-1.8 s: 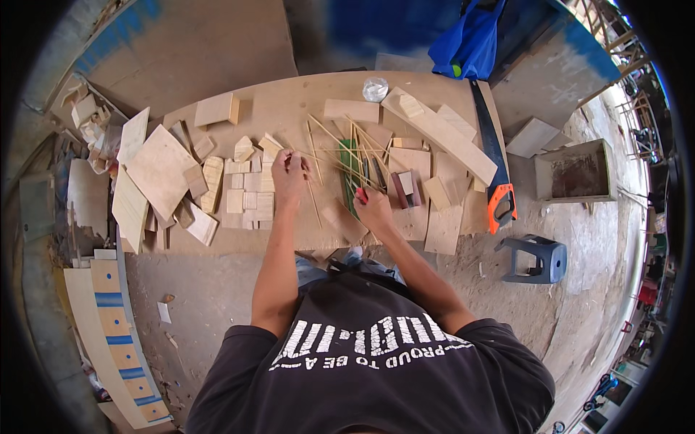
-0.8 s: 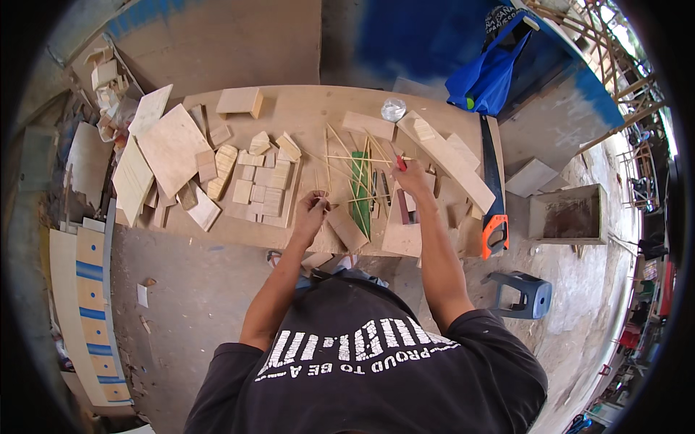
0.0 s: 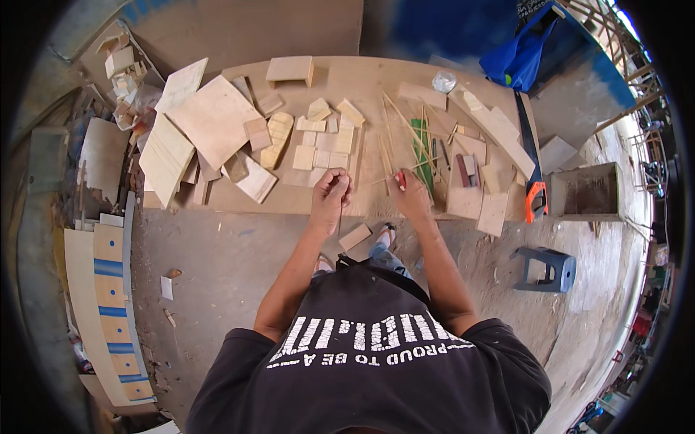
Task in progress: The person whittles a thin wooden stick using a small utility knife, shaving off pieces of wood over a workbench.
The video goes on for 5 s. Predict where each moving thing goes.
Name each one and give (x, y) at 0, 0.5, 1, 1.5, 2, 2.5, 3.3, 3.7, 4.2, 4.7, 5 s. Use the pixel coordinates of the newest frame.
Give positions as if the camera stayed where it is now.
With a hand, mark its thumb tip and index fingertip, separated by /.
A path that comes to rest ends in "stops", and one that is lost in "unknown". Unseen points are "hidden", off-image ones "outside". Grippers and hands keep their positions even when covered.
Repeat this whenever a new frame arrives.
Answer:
red utility knife: (401, 180) (333, 242) (331, 239) (328, 239) (328, 241) (330, 249) (337, 251) (338, 250) (351, 242) (365, 233) (374, 227)
thin wooden stick: (346, 190) (322, 221) (317, 225) (315, 226) (314, 229) (314, 236) (319, 234) (318, 233) (323, 233) (319, 258) (341, 210)
left hand: (348, 177)/(350, 175) (319, 221)/(325, 218) (311, 220)/(320, 217) (310, 220)/(317, 216) (310, 224)/(317, 220) (313, 234)/(317, 234) (317, 239)/(322, 237) (309, 241)/(313, 241) (320, 239)/(319, 228) (290, 237)/(286, 236) (330, 190)/(330, 190)
right hand: (391, 176)/(397, 172) (329, 228)/(323, 225) (324, 237)/(317, 225) (323, 240)/(314, 228) (322, 243)/(312, 227) (323, 251)/(314, 232) (330, 249)/(327, 251) (331, 249)/(330, 254) (335, 256)/(331, 230) (383, 244)/(383, 225) (351, 230)/(352, 228)

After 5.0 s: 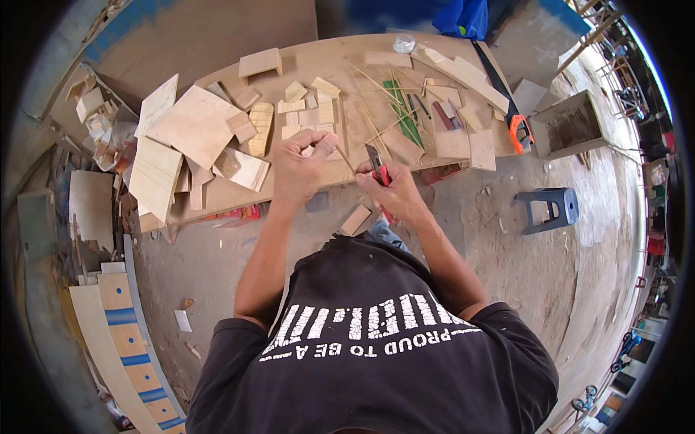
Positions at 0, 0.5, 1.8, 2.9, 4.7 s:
red utility knife: (380, 171) (434, 159) (397, 156) (378, 130) (370, 157)
thin wooden stick: (345, 159) (418, 136) (365, 135) (342, 153) (326, 167)
left hand: (331, 138)/(332, 140) (357, 99)/(360, 109) (373, 155)/(367, 159) (337, 176)/(336, 170) (335, 175)/(331, 172)
right hand: (359, 178)/(359, 179) (419, 155)/(417, 162) (391, 158)/(397, 156) (382, 132)/(382, 129) (364, 163)/(367, 166)

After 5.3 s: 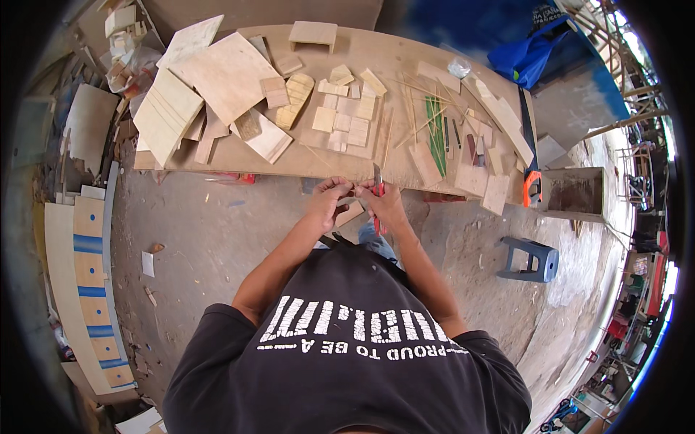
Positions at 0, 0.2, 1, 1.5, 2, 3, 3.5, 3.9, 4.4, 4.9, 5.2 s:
red utility knife: (378, 190) (379, 189) (392, 193) (404, 185) (369, 159) (459, 50) (395, 142) (400, 189) (431, 174) (392, 173) (404, 169)
thin wooden stick: (324, 164) (353, 188) (362, 169) hidden hidden hidden hidden hidden hidden (334, 178) (331, 179)
flat rectangular wooden block: (425, 165) (425, 165) (425, 165) (425, 165) (425, 165) (425, 165) (425, 165) (425, 165) (429, 161) (392, 158) (398, 156)
left hand: (348, 184)/(346, 184) (353, 187)/(352, 189) (357, 176)/(364, 171) (349, 177)/(358, 167) (325, 187)/(329, 182) (366, 172)/(369, 167) (371, 173)/(379, 164) (372, 176)/(383, 169) (369, 174)/(382, 166) (350, 171)/(358, 162) (352, 171)/(359, 163)
right hand: (362, 187)/(362, 193) (365, 189)/(365, 194) (382, 197)/(383, 201) (398, 183)/(404, 183) (365, 161)/(372, 165) (439, 61)/(445, 60) (395, 149)/(402, 145) (396, 193)/(400, 193) (427, 181)/(442, 173) (393, 178)/(403, 166) (405, 174)/(411, 159)

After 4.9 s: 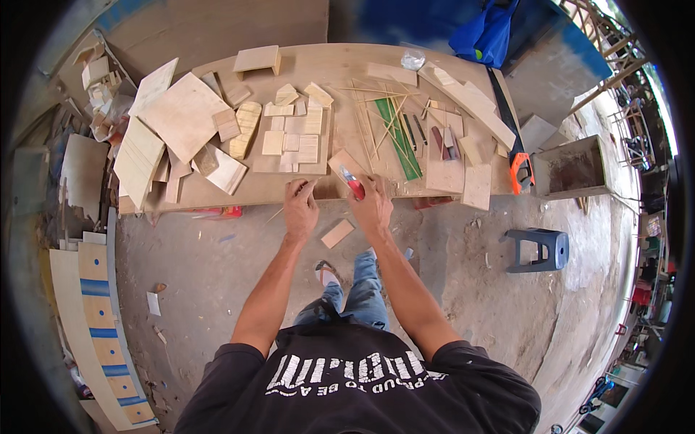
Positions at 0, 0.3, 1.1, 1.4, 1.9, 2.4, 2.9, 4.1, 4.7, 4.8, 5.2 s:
red utility knife: (354, 186) (368, 179) (369, 178) (382, 158) (368, 198) (351, 198) stops
thin wooden stick: (293, 201) (291, 203) (345, 180) (352, 182) stops
flat rectangular wooden block: (349, 170) (357, 166) (361, 171) stops
left hand: (310, 191)/(315, 180) (311, 191)/(317, 181) (338, 190)/(347, 179) (340, 189)/(348, 178) (335, 188)/(346, 180) stops
right hand: (356, 191)/(364, 176) (371, 185)/(373, 167) (376, 184)/(370, 163) (387, 167)/(388, 152) (368, 198)/(360, 207) (349, 199)/(349, 207) (349, 200)/(348, 210) (347, 196)/(346, 208) stops

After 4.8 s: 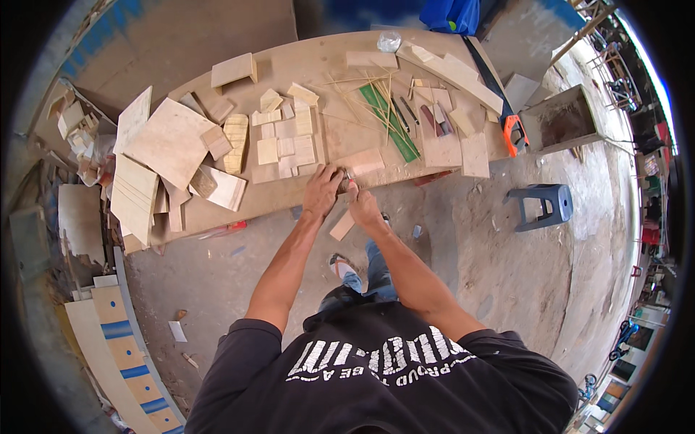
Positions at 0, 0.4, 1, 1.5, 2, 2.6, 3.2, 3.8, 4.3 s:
red utility knife: (352, 183) (352, 187) (353, 189) (351, 191) (352, 189) (349, 189) (371, 202) (396, 207) (358, 188)
right hand: (349, 183)/(353, 199) (351, 187)/(351, 202) (353, 190)/(353, 205) (351, 191)/(352, 205) (351, 191)/(351, 203) (350, 187)/(351, 205) (367, 204)/(372, 211) (394, 211)/(394, 216) (358, 189)/(364, 196)

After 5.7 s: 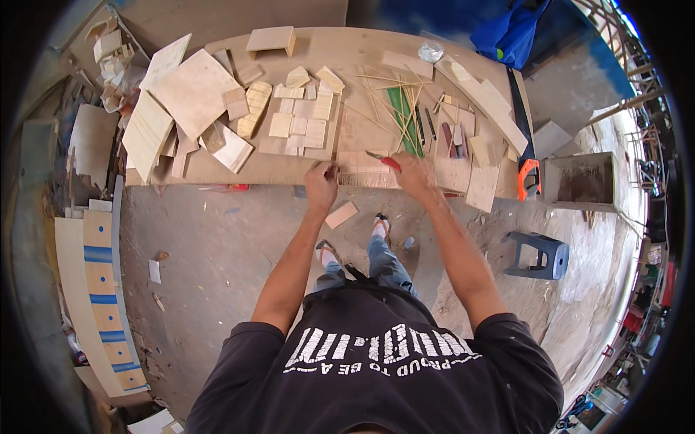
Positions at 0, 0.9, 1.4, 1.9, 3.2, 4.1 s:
red utility knife: (388, 162) (369, 175) (359, 179) (361, 179) (358, 180) (350, 187)
thin wooden stick: (356, 171) (366, 158) (363, 159) (367, 159) (366, 158) (364, 167)
left hand: (335, 168)/(335, 162) (341, 176)/(348, 168) (343, 174)/(349, 167) (348, 165)/(350, 163) (349, 165)/(351, 163) (343, 168)/(344, 169)
right hand: (398, 166)/(393, 164) (365, 176)/(367, 193) (358, 180)/(361, 193) (359, 179)/(363, 194) (358, 179)/(360, 199) (348, 187)/(351, 200)

